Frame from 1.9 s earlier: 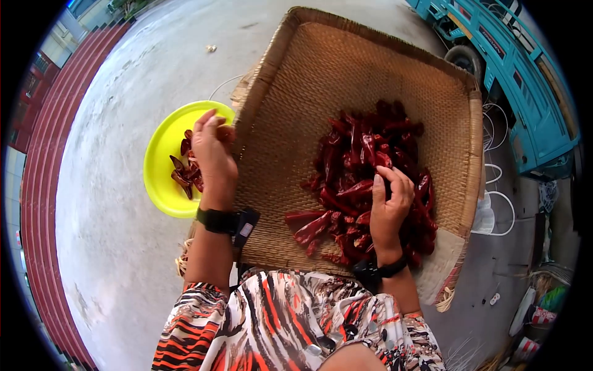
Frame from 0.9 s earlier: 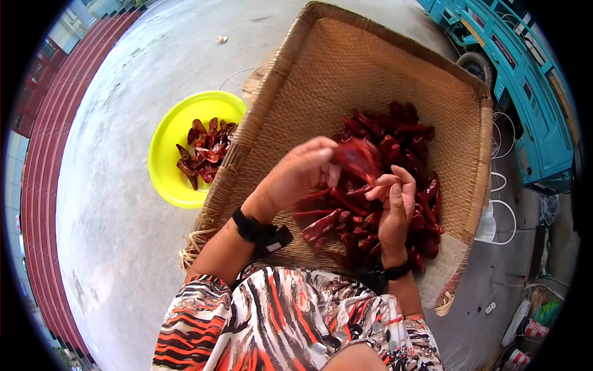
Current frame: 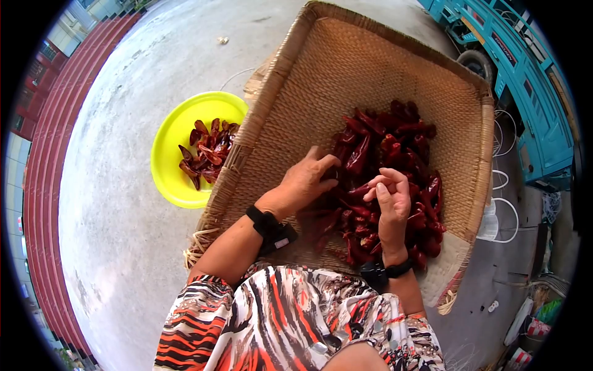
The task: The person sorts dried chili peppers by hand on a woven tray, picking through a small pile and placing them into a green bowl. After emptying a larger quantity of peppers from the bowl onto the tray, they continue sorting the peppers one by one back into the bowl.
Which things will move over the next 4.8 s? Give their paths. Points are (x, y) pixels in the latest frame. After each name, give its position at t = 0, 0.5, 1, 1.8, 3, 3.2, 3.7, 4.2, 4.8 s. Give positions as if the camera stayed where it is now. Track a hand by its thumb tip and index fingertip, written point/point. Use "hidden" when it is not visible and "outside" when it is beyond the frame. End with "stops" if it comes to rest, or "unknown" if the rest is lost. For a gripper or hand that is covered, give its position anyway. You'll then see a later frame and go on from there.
small dried chili piece: hidden (332, 152) (242, 97) hidden hidden hidden hidden hidden hidden
dried red chili: hidden hidden hidden hidden (361, 171) (363, 187) (284, 95) hidden hidden
left hand: (336, 185)/(337, 165) (337, 159)/(331, 153) (226, 103)/(249, 91) (347, 175)/(353, 167) (348, 182)/(344, 172) (351, 193)/(349, 180) (270, 109)/(286, 100) (350, 179)/(357, 157) (366, 166)/(360, 158)
right hand: (379, 186)/(382, 170) (375, 185)/(373, 174) (376, 185)/(374, 174) (361, 194)/(358, 175) (378, 189)/(385, 170) (372, 190)/(373, 179) (384, 182)/(384, 170) (395, 181)/(392, 169) (397, 183)/(393, 172)

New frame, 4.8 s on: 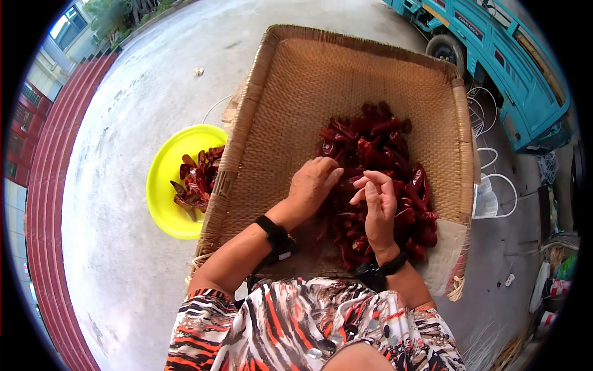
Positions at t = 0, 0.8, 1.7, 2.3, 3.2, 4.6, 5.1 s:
dried red chili: hidden (365, 151) (331, 154) hidden hidden hidden hidden
dried red chili: hidden hidden (375, 153) (376, 152) (245, 129) hidden hidden
dried red chili: hidden hidden (340, 185) (340, 185) (344, 184) (197, 137) hidden
left hand: (341, 173)/(335, 167) (187, 156)/(187, 153) (311, 167)/(310, 170) (196, 142)/(204, 139) (226, 138)/(230, 138) (185, 147)/(186, 142) (311, 193)/(315, 178)
right hand: (371, 184)/(366, 173) (362, 178)/(365, 164) (360, 187)/(353, 173) (377, 177)/(379, 163) (361, 187)/(360, 172) (335, 206)/(334, 200) (329, 210)/(333, 206)

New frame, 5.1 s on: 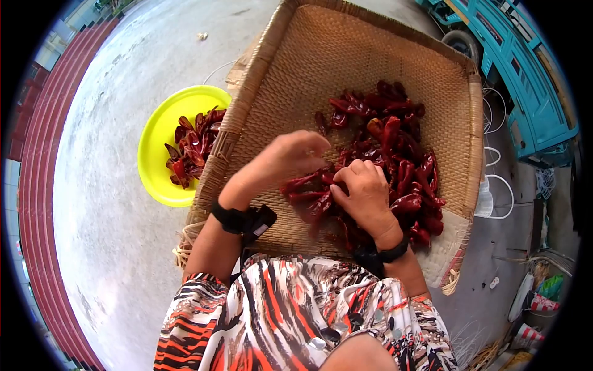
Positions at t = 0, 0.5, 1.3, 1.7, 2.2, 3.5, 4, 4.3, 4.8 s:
dried red chili: (332, 179) (332, 173) (185, 113) stops
dried red chili: (298, 185) (298, 185) (298, 185) (307, 152) (183, 101) hidden hidden hidden hidden
dried red chili: (316, 208) (316, 208) (316, 208) (316, 208) hidden (181, 131) hidden hidden hidden
dried red chili: hidden hidden hidden hidden (306, 201) (310, 199) (339, 159) (290, 91) hidden
left hand: (322, 164)/(327, 149) (328, 163)/(331, 158) (295, 177)/(285, 167) (292, 162)/(284, 155) (212, 100)/(215, 96) (217, 96)/(240, 86) (326, 155)/(329, 153) (262, 99)/(269, 102) (231, 97)/(231, 86)
right hand: (336, 186)/(342, 182) (344, 170)/(344, 164) (347, 171)/(345, 160) (335, 186)/(335, 177) (325, 204)/(322, 194) (328, 204)/(327, 191) (346, 172)/(346, 168) (378, 154)/(381, 143) (378, 152)/(386, 138)

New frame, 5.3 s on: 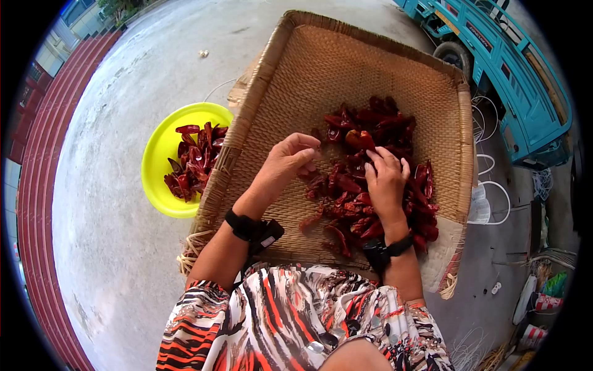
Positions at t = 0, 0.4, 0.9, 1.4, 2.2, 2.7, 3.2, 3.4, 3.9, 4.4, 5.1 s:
pointed bright red chili: (367, 142) (335, 164) (181, 124) hidden hidden hidden hidden hidden hidden hidden hidden
dried red chili: hidden hidden hidden (347, 174) (212, 119) hidden hidden hidden hidden hidden hidden
small dried red chili: hidden hidden hidden hidden hidden hidden (343, 165) (346, 173) (179, 120) hidden hidden
left hand: (314, 151)/(318, 145) (330, 162)/(331, 159) (186, 129)/(209, 117) (333, 167)/(329, 158) (223, 116)/(233, 113) (321, 172)/(325, 152) (330, 163)/(333, 162) (333, 164)/(332, 165) (200, 117)/(180, 111) (333, 152)/(342, 124) (335, 164)/(338, 161)
right hand: (367, 165)/(371, 153) (350, 181)/(348, 171) (362, 173)/(361, 166) (348, 186)/(351, 168) (374, 164)/(372, 153) (360, 174)/(357, 165) (350, 180)/(355, 159) (349, 184)/(346, 171) (357, 176)/(358, 156) (355, 178)/(353, 161) (358, 173)/(357, 158)

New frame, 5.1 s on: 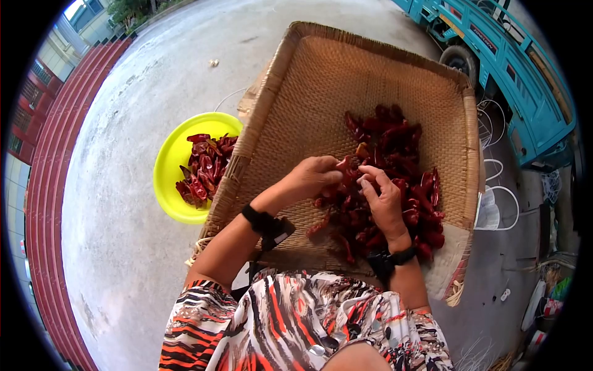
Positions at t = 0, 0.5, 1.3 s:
left hand: (340, 173)/(344, 170) (253, 119)/(247, 107) (337, 176)/(335, 166)

